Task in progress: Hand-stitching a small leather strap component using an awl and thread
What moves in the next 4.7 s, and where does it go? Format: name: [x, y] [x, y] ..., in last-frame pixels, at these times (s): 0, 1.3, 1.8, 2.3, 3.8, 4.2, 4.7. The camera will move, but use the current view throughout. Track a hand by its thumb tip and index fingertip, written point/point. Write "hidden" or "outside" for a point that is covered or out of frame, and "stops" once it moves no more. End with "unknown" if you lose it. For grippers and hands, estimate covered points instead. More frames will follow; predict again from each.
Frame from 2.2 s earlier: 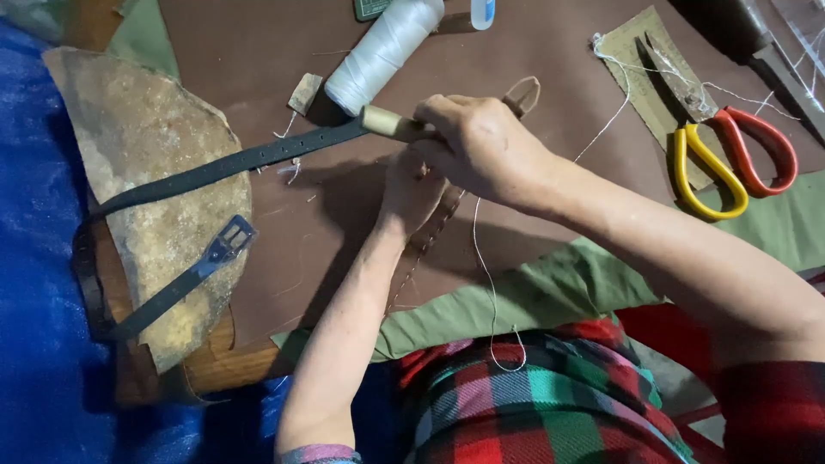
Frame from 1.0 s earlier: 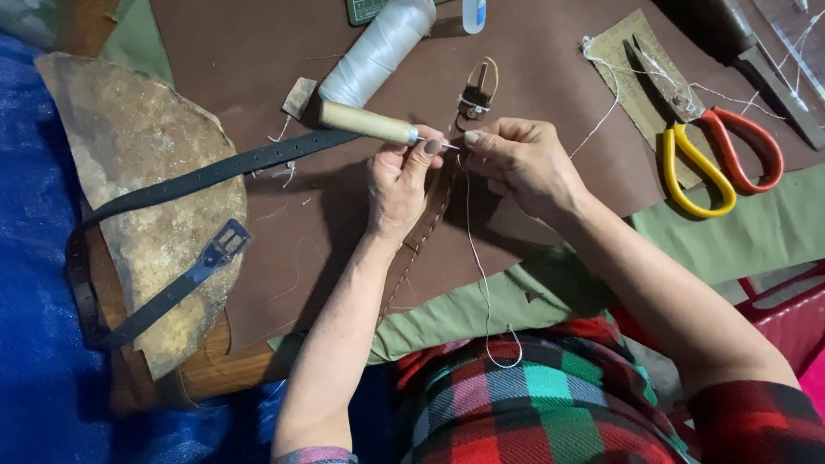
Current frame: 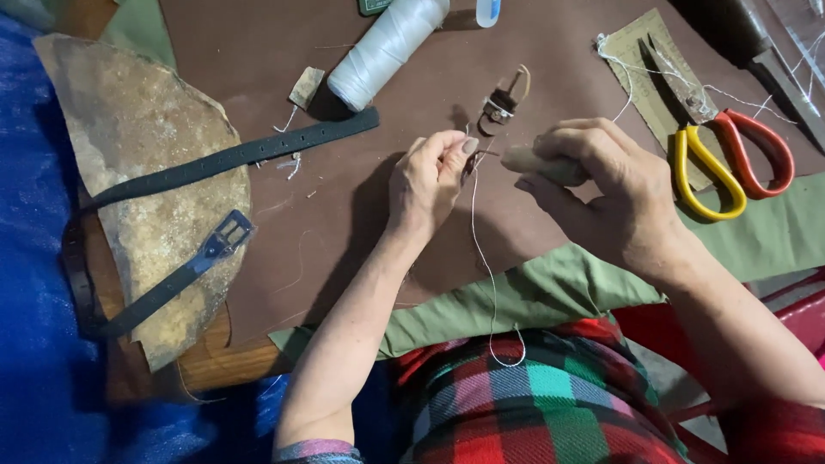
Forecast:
wooden-handled awl: [536, 162] [536, 193] [526, 186] [521, 187] [520, 184] [537, 175] [528, 126]
brown leather strap with buckle: [476, 155] [487, 141] [481, 142] [478, 143] [479, 143] [482, 143] [467, 129]
left hand: [470, 143]/[465, 142] [485, 152]/[475, 146] [474, 144]/[467, 142] [470, 147]/[464, 146] [473, 145]/[467, 143] [469, 150]/[467, 143] [467, 152]/[466, 131]
right hand: [520, 181]/[544, 153] [539, 217]/[542, 185] [518, 199]/[517, 179] [509, 197]/[510, 181] [522, 204]/[525, 181] [540, 176]/[537, 163] [481, 126]/[513, 125]

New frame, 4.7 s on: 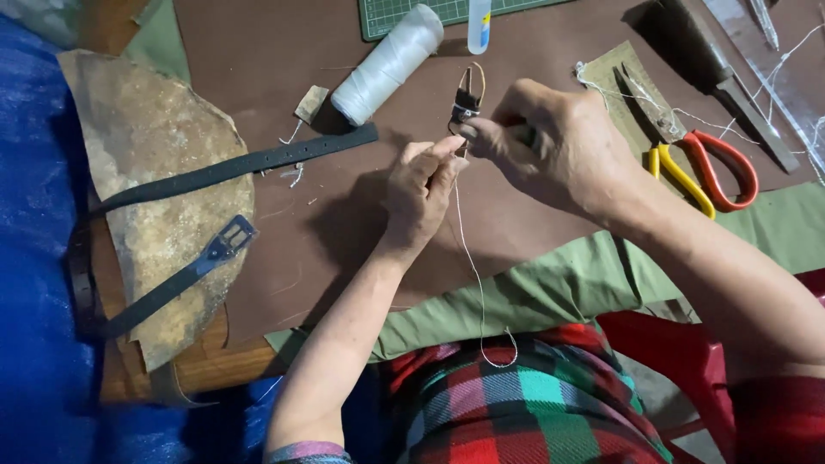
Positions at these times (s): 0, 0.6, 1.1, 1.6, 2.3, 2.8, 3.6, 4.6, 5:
wooden-handled awl: [513, 133] [419, 119] [362, 117] [393, 115] [513, 167] [524, 185] [500, 187] [498, 185] [507, 166]
brown leather strap with buckle: [460, 137] [447, 163] [442, 176] [455, 168] [469, 146] [467, 154] [464, 154] [464, 158] [456, 156]
left hand: [461, 160]/[459, 140] [445, 143]/[443, 139] [431, 136]/[438, 134] [452, 147]/[453, 147] [464, 161]/[445, 138] [458, 157]/[455, 148] [451, 156]/[449, 152] [452, 158]/[453, 156] [437, 151]/[441, 143]
right hand: [471, 131]/[500, 132] [471, 152]/[457, 140] [466, 165]/[455, 160] [474, 138]/[482, 117] [519, 181]/[532, 157] [524, 204]/[541, 184] [491, 206]/[499, 184] [491, 197]/[497, 187] [527, 180]/[515, 151]

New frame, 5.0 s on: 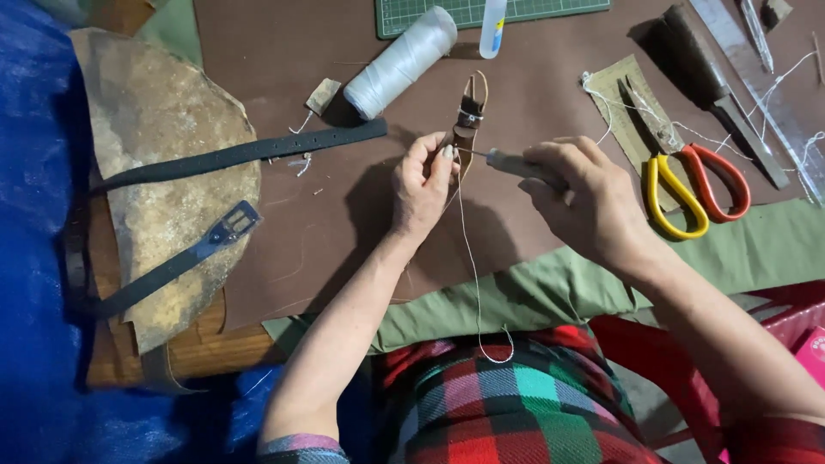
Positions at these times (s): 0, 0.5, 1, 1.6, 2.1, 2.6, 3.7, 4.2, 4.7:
wooden-handled awl: [514, 165] [510, 179] [504, 178] [452, 163] [371, 149] [370, 122] [376, 113] [375, 116] [374, 121]
brown leather strap with buckle: [463, 155] [466, 157] [469, 158] [437, 179] [440, 169] [442, 168] stops
white stitching thread: [476, 277] [476, 279] [478, 280] [474, 276] [470, 269] [472, 272] [475, 241] stops
left hand: [445, 149]/[449, 142] [452, 152]/[450, 147] [455, 153]/[456, 147] [432, 148]/[431, 133] [429, 134]/[428, 135] [438, 134]/[442, 132] [441, 135]/[445, 154] [441, 136]/[446, 149] [441, 138]/[444, 141]
right hand: [533, 180]/[523, 151] [517, 180]/[522, 181] [504, 192]/[506, 178] [500, 148]/[469, 137] [456, 174]/[441, 151] [454, 164]/[449, 170] [475, 142]/[474, 150] [459, 161]/[462, 158] [463, 158]/[465, 148]

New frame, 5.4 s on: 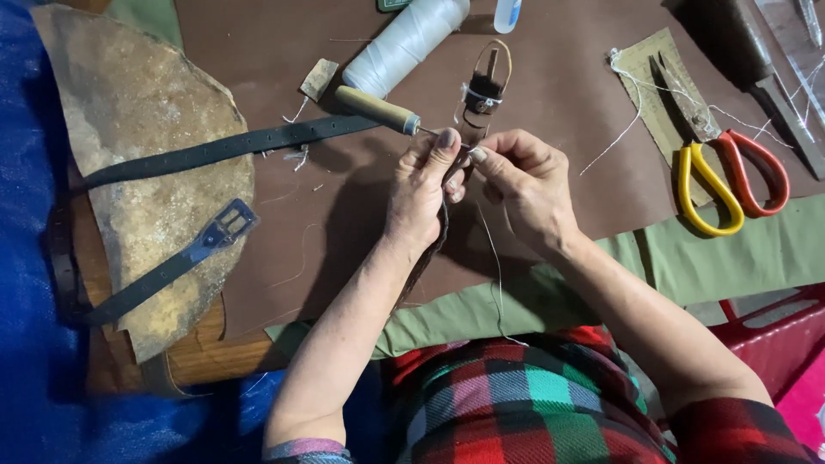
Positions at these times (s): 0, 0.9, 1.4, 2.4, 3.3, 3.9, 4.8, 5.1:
wooden-handled awl: [388, 115] [376, 126] [378, 115] [386, 118] [537, 129] [567, 209] [541, 215] [535, 217]
brown leather strap with buckle: [456, 168] [468, 164] [470, 177] [472, 172] [478, 182] [484, 177] [494, 162] [497, 158]
left hand: [454, 129]/[460, 148] [458, 141]/[458, 129] [456, 139]/[460, 127] [464, 141]/[468, 135] [469, 157]/[481, 132] [480, 154]/[481, 138] [486, 171]/[488, 157] [485, 172]/[489, 164]
right hand: [474, 151]/[479, 154] [466, 192]/[465, 186] [517, 147]/[517, 148] [498, 251]/[500, 253] [498, 165]/[519, 124] [561, 239]/[579, 204] [529, 231]/[526, 213] [521, 242]/[530, 211]

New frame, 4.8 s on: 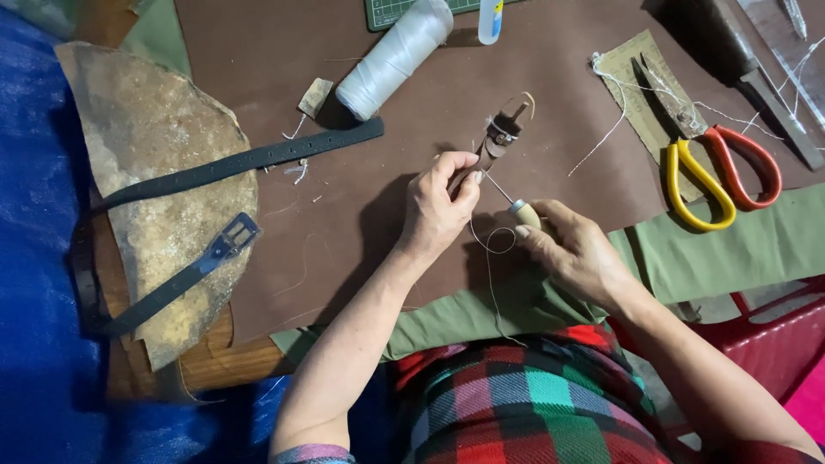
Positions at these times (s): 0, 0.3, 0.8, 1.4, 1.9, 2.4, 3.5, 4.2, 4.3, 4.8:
wooden-handled awl: [527, 215] [523, 218] [532, 222] [530, 212] [570, 236] [586, 212] [586, 210] [580, 219] [578, 219] [572, 220]
brown leather strap with buckle: [480, 166] [483, 163] [487, 160] [490, 157] [464, 180] [480, 190] [508, 177] [489, 189] stops
left hand: [473, 175]/[473, 162] [472, 177]/[475, 169] [476, 175]/[477, 165] [487, 170]/[482, 168] [451, 151]/[449, 152] [471, 159]/[479, 157] [499, 170]/[498, 169] [490, 162]/[487, 165] [495, 165]/[494, 162] [491, 166]/[508, 154]
right hand: [516, 231]/[513, 215] [510, 243]/[519, 212] [536, 220]/[516, 226] [536, 232]/[529, 210] [578, 258]/[580, 227] [587, 235]/[592, 203] [588, 235]/[591, 201] [584, 243]/[587, 209] [583, 245]/[583, 210] [574, 242]/[574, 210]

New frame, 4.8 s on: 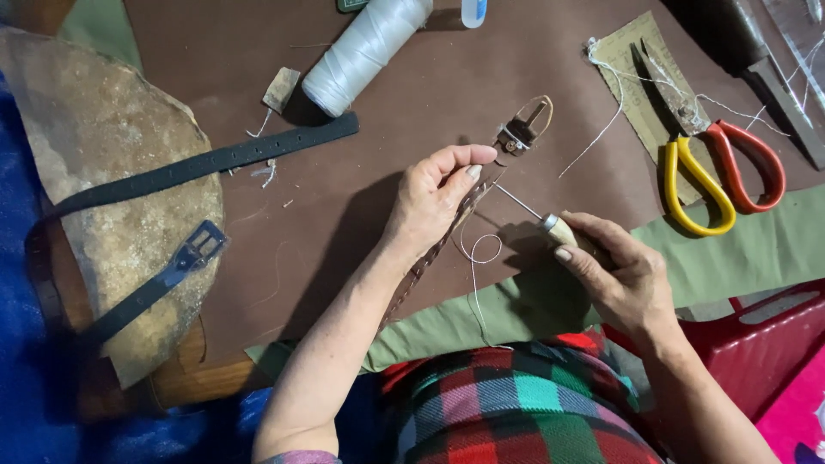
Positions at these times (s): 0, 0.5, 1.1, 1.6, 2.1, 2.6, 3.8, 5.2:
wooden-handled awl: [559, 231] [557, 228] [555, 227] [545, 223] [534, 219] [528, 222] [520, 210] [530, 224]
brown leather strap with buckle: [470, 200] [471, 199] [468, 208] [462, 216] [464, 215] [471, 214] [471, 220] [475, 224]
left hand: [473, 172]/[492, 158] [478, 171]/[486, 155] [489, 185]/[497, 159] [485, 186]/[490, 164] [489, 190]/[491, 168] [485, 185]/[487, 166] [486, 200]/[497, 182] [489, 185]/[486, 153]
right hand: [562, 256]/[563, 220] [549, 249]/[558, 213] [550, 246]/[560, 210] [538, 251]/[553, 214] [535, 239]/[546, 213] [521, 245]/[539, 210] [519, 228]/[532, 202] [529, 240]/[536, 216]

